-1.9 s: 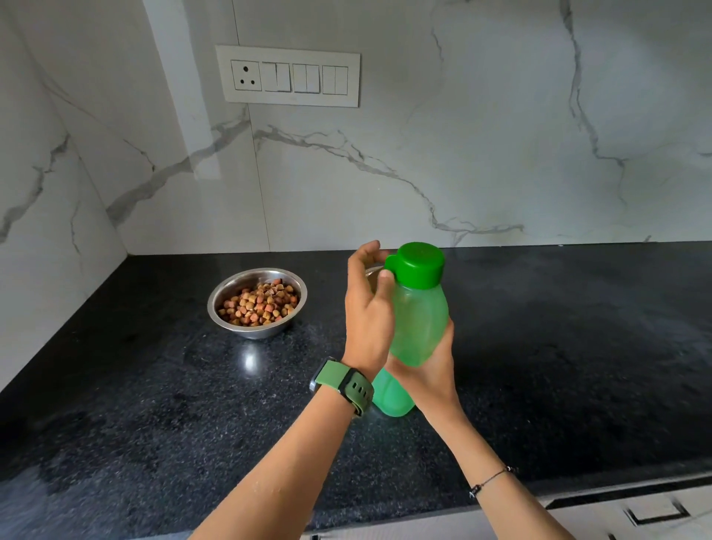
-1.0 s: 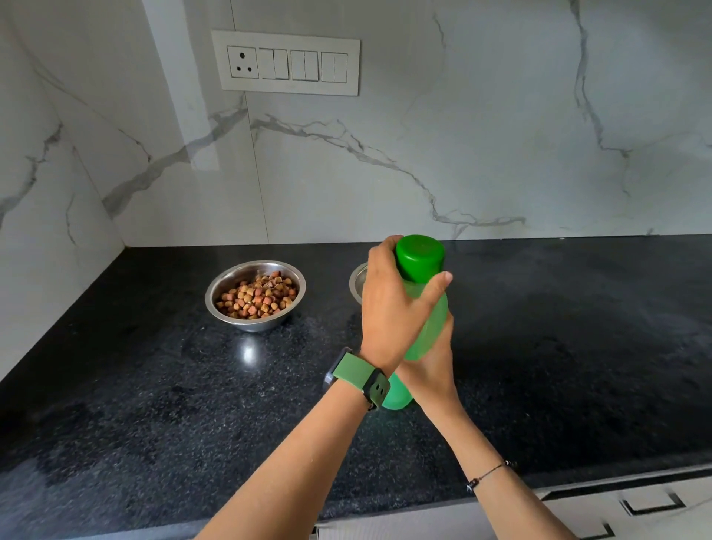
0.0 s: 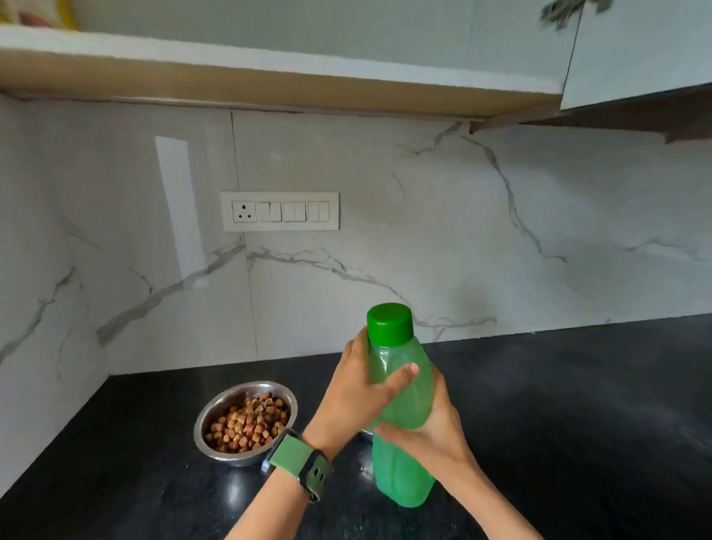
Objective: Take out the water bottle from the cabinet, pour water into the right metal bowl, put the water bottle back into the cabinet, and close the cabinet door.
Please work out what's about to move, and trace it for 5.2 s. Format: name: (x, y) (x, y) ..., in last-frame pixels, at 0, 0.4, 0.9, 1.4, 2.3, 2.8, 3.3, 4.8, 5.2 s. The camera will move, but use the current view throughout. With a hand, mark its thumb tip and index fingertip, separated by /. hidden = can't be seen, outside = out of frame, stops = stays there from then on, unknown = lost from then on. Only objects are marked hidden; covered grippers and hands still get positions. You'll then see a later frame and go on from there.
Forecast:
green plastic water bottle: (399, 404) (426, 166) outside (460, 1) (466, 20) (463, 14) stops
left hand: (425, 361)/(397, 323) (448, 59)/(437, 55) outside outside outside outside unknown
right hand: (374, 426)/(406, 364) (417, 159)/(427, 100) outside outside outside outside unknown

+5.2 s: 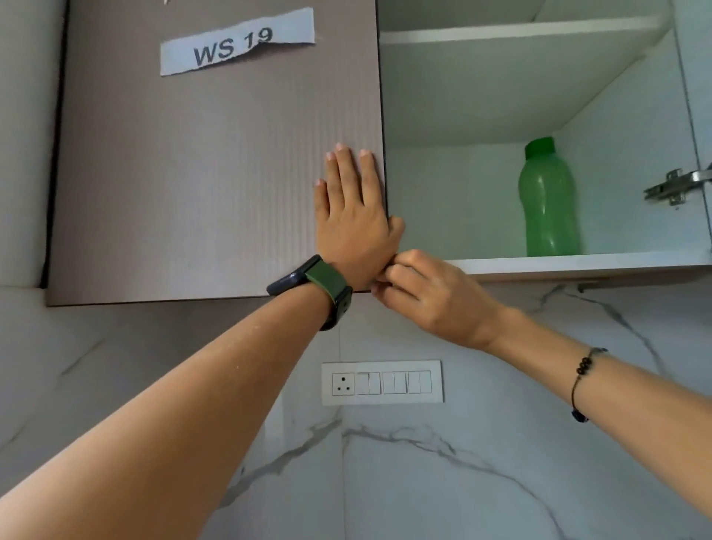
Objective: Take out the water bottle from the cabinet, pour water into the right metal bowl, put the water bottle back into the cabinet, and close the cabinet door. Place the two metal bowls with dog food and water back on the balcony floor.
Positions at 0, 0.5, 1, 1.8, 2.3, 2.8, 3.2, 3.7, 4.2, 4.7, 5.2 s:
cabinet door with WS 19 label: (217, 145) (242, 141) (226, 97) (226, 97) (226, 97) (226, 97) (226, 97) (226, 97) (226, 97) (226, 97) hidden
cabinet door with instruction sheet: (700, 67) (700, 67) (700, 67) (700, 67) outside outside (631, 24) (571, 80) (550, 132) (554, 211) hidden
left hand: (386, 217)/(359, 148) (387, 231)/(365, 173) (442, 195)/(418, 165) unknown
right hand: (382, 275)/(387, 283) (406, 290)/(384, 285) (470, 289)/(437, 249) unknown

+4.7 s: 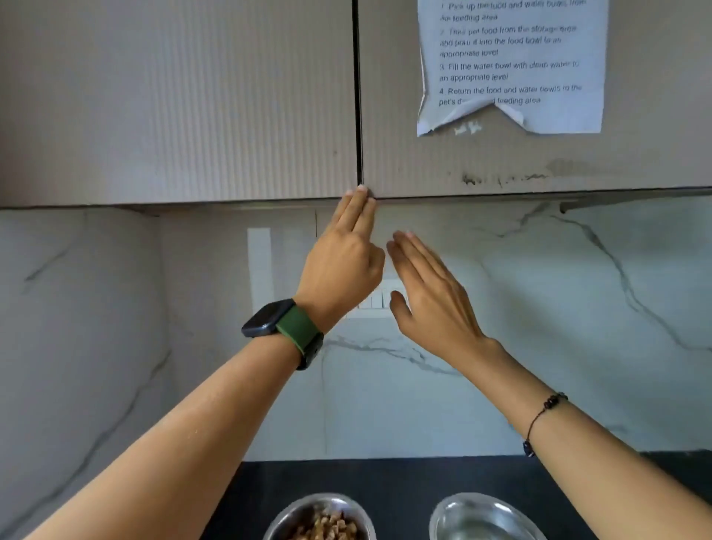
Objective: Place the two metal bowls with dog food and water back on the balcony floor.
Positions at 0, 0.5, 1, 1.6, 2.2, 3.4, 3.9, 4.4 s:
metal bowl of dog food: (320, 526) (320, 526) outside outside outside hidden hidden hidden
metal bowl of water: (485, 526) (485, 526) outside outside outside hidden hidden hidden
left hand: (371, 237)/(369, 188) (366, 524)/(357, 472) outside outside outside unknown
right hand: (399, 289)/(395, 249) outside/(456, 500) outside outside outside unknown

